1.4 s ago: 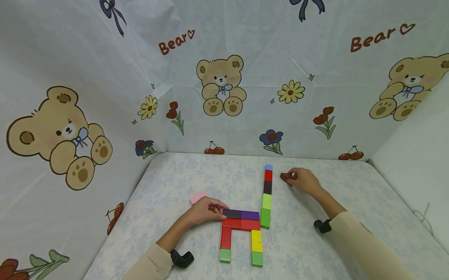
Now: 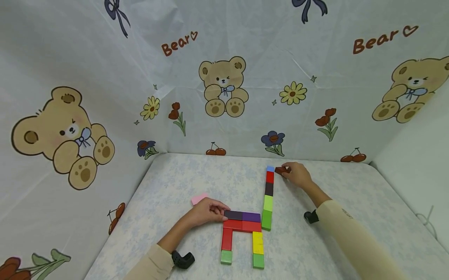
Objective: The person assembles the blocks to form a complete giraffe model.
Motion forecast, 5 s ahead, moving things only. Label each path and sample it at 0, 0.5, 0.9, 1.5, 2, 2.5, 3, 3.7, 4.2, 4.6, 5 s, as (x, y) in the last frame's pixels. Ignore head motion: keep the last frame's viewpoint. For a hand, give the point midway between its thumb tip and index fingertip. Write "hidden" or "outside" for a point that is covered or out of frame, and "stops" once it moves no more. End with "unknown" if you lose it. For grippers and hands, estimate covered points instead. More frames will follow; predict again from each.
right hand: (286, 171) (285, 170) (286, 170) (287, 171) (292, 171) (295, 180) (290, 197) (278, 208) (273, 217) stops

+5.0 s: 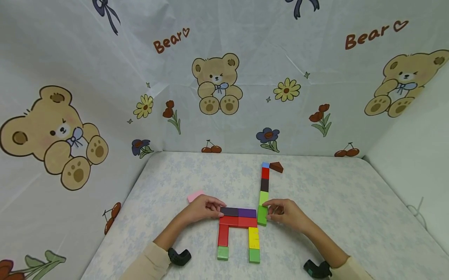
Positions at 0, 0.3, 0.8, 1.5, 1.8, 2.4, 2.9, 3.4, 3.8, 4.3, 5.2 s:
pink block: (195, 196) (195, 196) (195, 196) (195, 196) (196, 196) (199, 200) (204, 205) (208, 210) (209, 212) stops
left hand: (227, 213) (226, 210) (213, 196) (199, 192) (199, 196) (202, 201) (208, 206) (212, 212) (213, 214) stops

